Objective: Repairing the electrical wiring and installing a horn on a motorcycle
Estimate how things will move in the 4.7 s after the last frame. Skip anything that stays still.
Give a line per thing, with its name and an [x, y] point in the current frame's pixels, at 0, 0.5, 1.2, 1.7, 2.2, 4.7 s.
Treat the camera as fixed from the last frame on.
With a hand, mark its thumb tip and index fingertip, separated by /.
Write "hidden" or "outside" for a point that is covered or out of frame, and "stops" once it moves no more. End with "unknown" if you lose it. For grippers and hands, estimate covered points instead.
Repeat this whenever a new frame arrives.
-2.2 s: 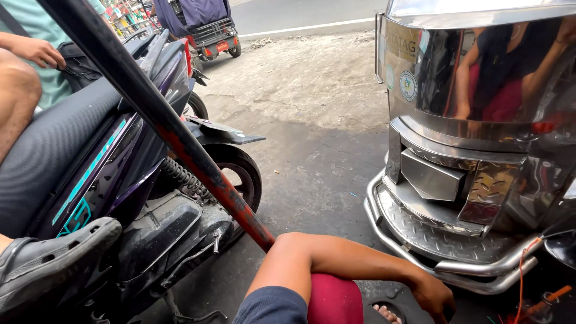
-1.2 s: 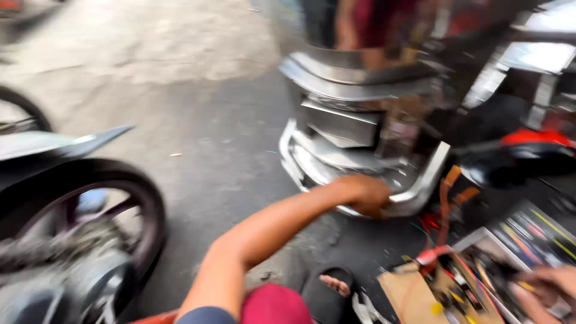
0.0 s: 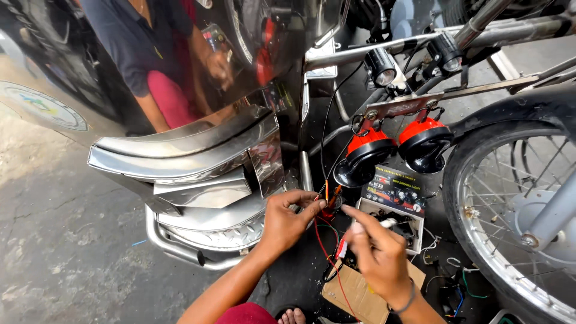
long red wire: [326, 254] [310, 254] [317, 256] [322, 254] [317, 254] hidden
cigarette: [357, 228] [340, 174] [336, 177] [336, 177] [335, 179] hidden
black cable with orange tip: [324, 171] [322, 149] [328, 144] [328, 149] [327, 146] [300, 154]
left hand: [323, 202]/[320, 199] [317, 197]/[315, 198] [316, 197]/[311, 199] [311, 197]/[315, 195] [319, 200]/[314, 205] [297, 185]/[292, 180]
right hand: [354, 228]/[344, 212] [323, 196]/[312, 182] [333, 197]/[314, 184] [328, 195]/[317, 186] [332, 195]/[319, 187] outside

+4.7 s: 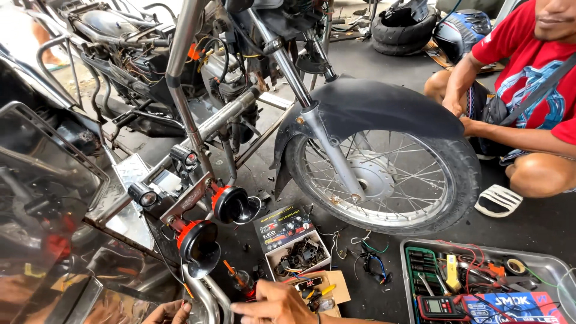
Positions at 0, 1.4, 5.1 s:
right hand: [426, 133]/[428, 147] outside unknown

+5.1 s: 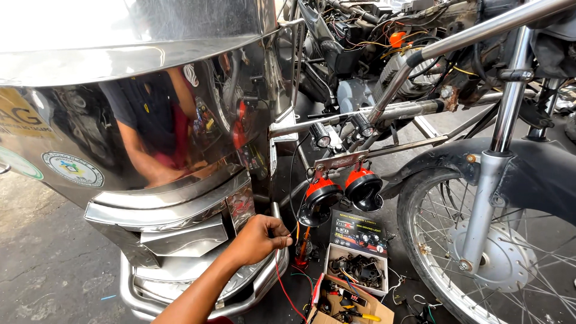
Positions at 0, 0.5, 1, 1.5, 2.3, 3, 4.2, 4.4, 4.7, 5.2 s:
long red wire: [284, 288] [285, 290] [289, 294] [301, 277] [301, 280] [292, 304] hidden hidden hidden [284, 282]
black cable with orange tip: [294, 214] [294, 213] [297, 214] [310, 212] [314, 215] [300, 226] hidden hidden hidden hidden
left hand: [292, 242]/[288, 242] [291, 242]/[288, 240] [293, 240]/[291, 239] [307, 234]/[297, 235] [313, 234]/[312, 231] [296, 243]/[293, 242] unknown

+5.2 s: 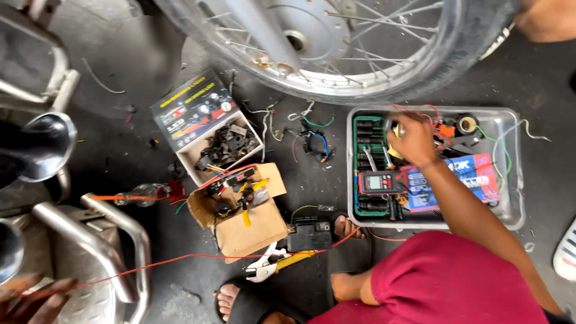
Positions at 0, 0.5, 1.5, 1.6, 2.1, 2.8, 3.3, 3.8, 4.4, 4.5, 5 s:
long red wire: [153, 265] [220, 275] stops
black electrical tape roll: [396, 129] [182, 276] outside outside outside outside outside outside outside outside outside
left hand: [62, 303]/[40, 284] outside outside outside outside outside outside outside outside outside outside
right hand: [387, 133]/[389, 122] [201, 277]/[181, 261] outside outside outside outside outside outside outside outside outside

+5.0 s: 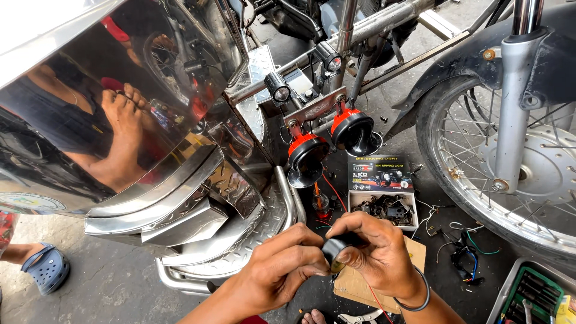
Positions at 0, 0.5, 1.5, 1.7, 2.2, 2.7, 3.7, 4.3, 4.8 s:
long red wire: [371, 288] [371, 288] [371, 288] [371, 288] [371, 288] [371, 288] [339, 245] [297, 239] [270, 271]
black electrical tape roll: [337, 252] [337, 250] [342, 254] [343, 251] [338, 249] [344, 243] [315, 198] [306, 206] [263, 219]
left hand: [317, 264]/[326, 265] [322, 263]/[320, 256] [317, 264]/[323, 259] [320, 263]/[323, 258] [322, 256]/[319, 249] [314, 261]/[328, 240] [311, 195]/[309, 192] [301, 199]/[299, 197] [259, 211]/[256, 215]
right hand: [341, 255]/[331, 236] [342, 249]/[332, 234] [346, 257]/[336, 239] [347, 253]/[337, 234] [337, 247]/[332, 233] [345, 242]/[340, 226] [325, 170]/[325, 160] [317, 186]/[315, 182] [256, 195]/[252, 185]

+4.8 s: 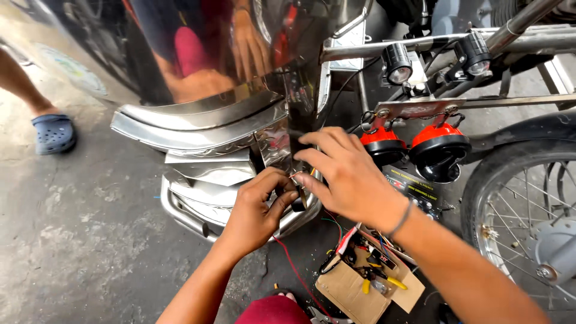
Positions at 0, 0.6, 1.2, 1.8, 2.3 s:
long red wire: [295, 268] [291, 251] [291, 247] [296, 251] [299, 251]
black electrical tape roll: [298, 202] [305, 175] [307, 175] [314, 177] [313, 157]
black cable with orange tip: [322, 126] [317, 158] [320, 168] [323, 169] [340, 171]
left hand: [297, 192]/[293, 195] [304, 171]/[308, 173] [310, 165]/[309, 166] [318, 170]/[314, 168] [311, 170]/[299, 133]
right hand: [305, 176]/[304, 162] [319, 164]/[320, 164] [317, 168]/[321, 170] [324, 168]/[328, 171] [327, 170]/[333, 173]

